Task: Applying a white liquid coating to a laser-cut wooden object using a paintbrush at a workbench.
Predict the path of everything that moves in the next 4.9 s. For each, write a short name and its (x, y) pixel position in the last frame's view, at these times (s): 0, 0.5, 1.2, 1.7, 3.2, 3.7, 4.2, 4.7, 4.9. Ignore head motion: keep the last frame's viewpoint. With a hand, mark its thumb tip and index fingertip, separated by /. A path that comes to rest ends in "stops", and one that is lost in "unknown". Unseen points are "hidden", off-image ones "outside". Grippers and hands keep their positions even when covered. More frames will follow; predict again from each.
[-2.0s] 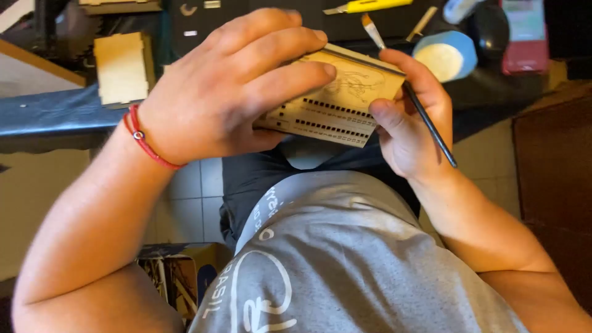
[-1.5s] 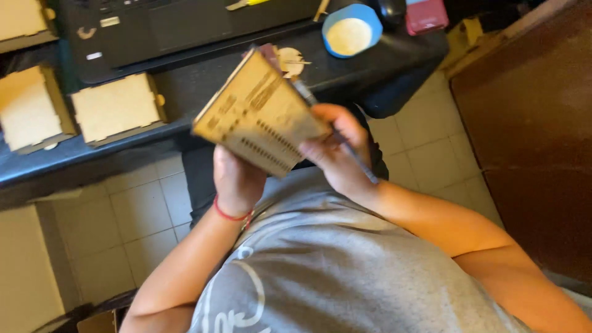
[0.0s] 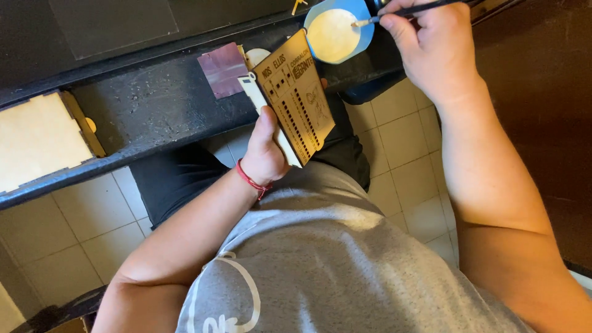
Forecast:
engraved wooden scoreboard box: (290, 100) (293, 96) (295, 96) (295, 101) (296, 127) (286, 129) (289, 128) (289, 136) (280, 136)
black-handled paintbrush: (418, 9) (405, 14) (404, 15) (431, 11) (449, 176) (439, 154) (438, 144) (460, 110) (452, 149)
left hand: (266, 113)/(305, 73) (268, 106)/(310, 73) (269, 103)/(313, 72) (246, 95)/(318, 75) (218, 119)/(331, 95) (205, 126)/(321, 93) (211, 126)/(324, 101) (203, 136)/(332, 95) (197, 134)/(324, 99)
right hand: (386, 15)/(385, 13) (397, 10)/(394, 16) (387, 18)/(392, 17) outside/(426, 7) (404, 174)/(423, 161) (398, 153)/(409, 140) (407, 150)/(413, 131) (450, 116)/(479, 97) (421, 155)/(423, 139)

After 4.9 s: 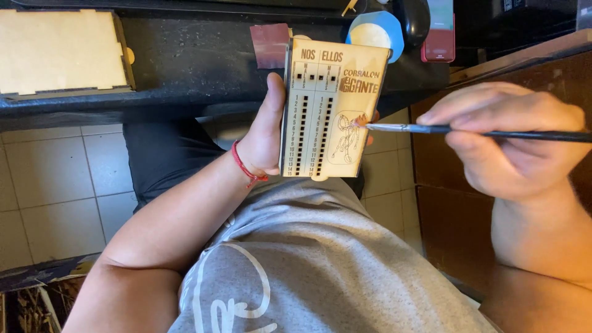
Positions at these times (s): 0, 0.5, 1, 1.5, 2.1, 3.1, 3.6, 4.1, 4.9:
black-handled paintbrush: (481, 132) (492, 102) (482, 75) (473, 107) (480, 120) (467, 149) (459, 189) (452, 142) (436, 186)
left hand: (271, 80)/(369, 90) (268, 85)/(371, 96) (273, 88)/(370, 96) (270, 88)/(365, 98) (268, 88)/(368, 99) (270, 78)/(357, 82) (269, 77)/(360, 82) (272, 76)/(363, 83) (286, 82)/(360, 88)
right hand: (454, 136)/(456, 124) (501, 103)/(511, 94) (489, 73)/(494, 65) (461, 113)/(460, 102) (464, 118)/(464, 112) (464, 161)/(476, 142) (442, 195)/(438, 183) (453, 147)/(466, 137) (379, 187)/(387, 180)

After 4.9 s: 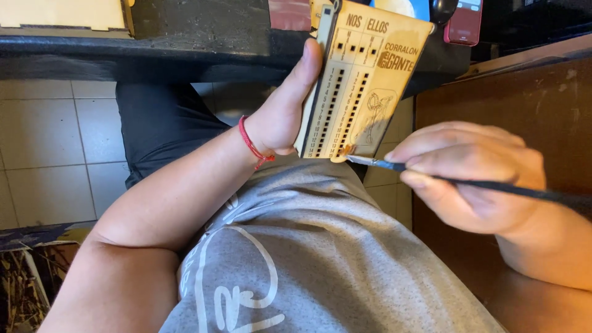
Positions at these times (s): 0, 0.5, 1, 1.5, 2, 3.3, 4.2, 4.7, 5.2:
engraved wooden scoreboard box: (361, 83) (357, 81) (360, 81) (358, 75) (355, 73) (360, 87) (361, 79) stops
black-handled paintbrush: (467, 181) (466, 224) (479, 161) (471, 209) (475, 198) (468, 145) (481, 201) (494, 157) (472, 209)
left hand: (310, 48)/(389, 64) (303, 43)/(389, 61) (299, 41)/(390, 63) (297, 36)/(397, 58) (292, 37)/(386, 43) (300, 45)/(388, 61) (299, 36)/(401, 60) (303, 36)/(395, 57) (303, 40)/(395, 50)
right hand: (403, 177)/(411, 170) (393, 198)/(410, 190) (463, 161)/(451, 153) (407, 195)/(427, 186) (434, 192)/(454, 186) (475, 134)/(485, 137) (455, 208)/(469, 192) (507, 164)/(500, 156) (420, 200)/(441, 205)

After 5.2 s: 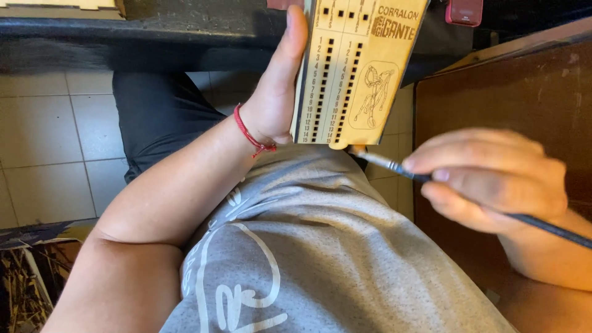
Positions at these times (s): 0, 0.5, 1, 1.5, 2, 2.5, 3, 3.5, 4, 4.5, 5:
engraved wooden scoreboard box: (356, 61) (357, 60) (356, 55) (356, 61) (357, 70) (356, 72) (351, 77) (314, 59) (353, 39) (353, 34) (360, 50)
black-handled paintbrush: (474, 197) (463, 167) (469, 191) (474, 158) (524, 25) (529, 24) (557, 46) outside outside outside outside
left hand: (292, 17)/(391, 30) (291, 23)/(380, 28) (285, 16)/(389, 24) (286, 18)/(399, 44) (293, 26)/(387, 45) (294, 31)/(385, 52) (292, 32)/(379, 58) (259, 26)/(340, 27) (316, 11)/(373, 12) (317, 5)/(372, 12) (319, 16)/(381, 28)
right hand: (419, 189)/(441, 193) (437, 155)/(426, 142) (430, 179)/(438, 180) (445, 156)/(443, 153) (540, 21)/(540, 22) (513, 32)/(521, 15) (556, 24)/(514, 24) outside outside outside outside

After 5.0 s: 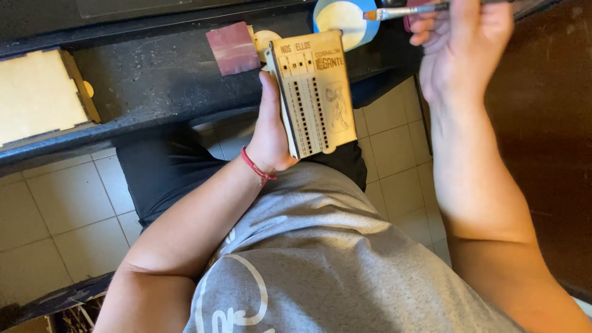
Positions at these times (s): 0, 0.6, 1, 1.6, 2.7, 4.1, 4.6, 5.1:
engraved wooden scoreboard box: (311, 94) (313, 109) (316, 118) (321, 120) (331, 119) (323, 115) stops
black-handled paintbrush: (439, 6) (462, 125) (455, 144) (423, 160) (428, 169) (448, 150) (462, 144) (436, 173)
left hand: (262, 81)/(328, 67) (255, 95)/(333, 83) (259, 103)/(337, 93) (269, 114)/(339, 97) (279, 115)/(344, 97) (292, 137)/(330, 78) (277, 126)/(338, 100) (278, 127)/(347, 113)
right hand: outside (421, 106)/(437, 97) (425, 130)/(435, 119) (401, 146)/(408, 133) (399, 153)/(397, 141) (434, 125)/(428, 123) (429, 127)/(423, 120) (416, 138)/(408, 139)

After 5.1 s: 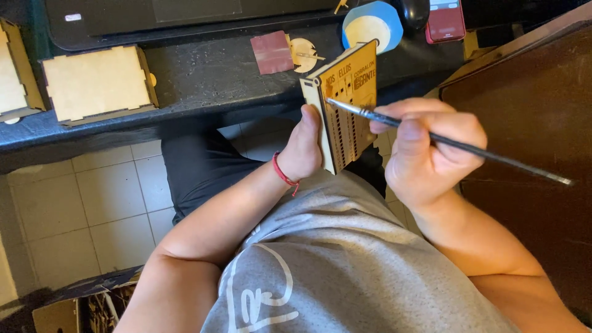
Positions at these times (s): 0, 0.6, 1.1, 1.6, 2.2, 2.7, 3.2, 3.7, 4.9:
engraved wooden scoreboard box: (344, 105) (350, 110) (313, 96) (330, 83) (332, 80) (331, 87) (343, 106) (340, 108) (329, 99)
black-handled paintbrush: (446, 141) (450, 157) (515, 32) (466, 26) (426, 21) (446, 17) (439, 56) (430, 95) (407, 176)
left hand: (306, 110)/(369, 107) (301, 97)/(361, 86) (271, 86)/(328, 67) (292, 72)/(346, 59) (295, 70)/(349, 59) (289, 73)/(352, 67) (294, 84)/(365, 84) (288, 89)/(359, 86) (276, 82)/(355, 79)
right hand: (427, 108)/(421, 113) (387, 137)/(399, 134) (485, 17)/(485, 29) unknown

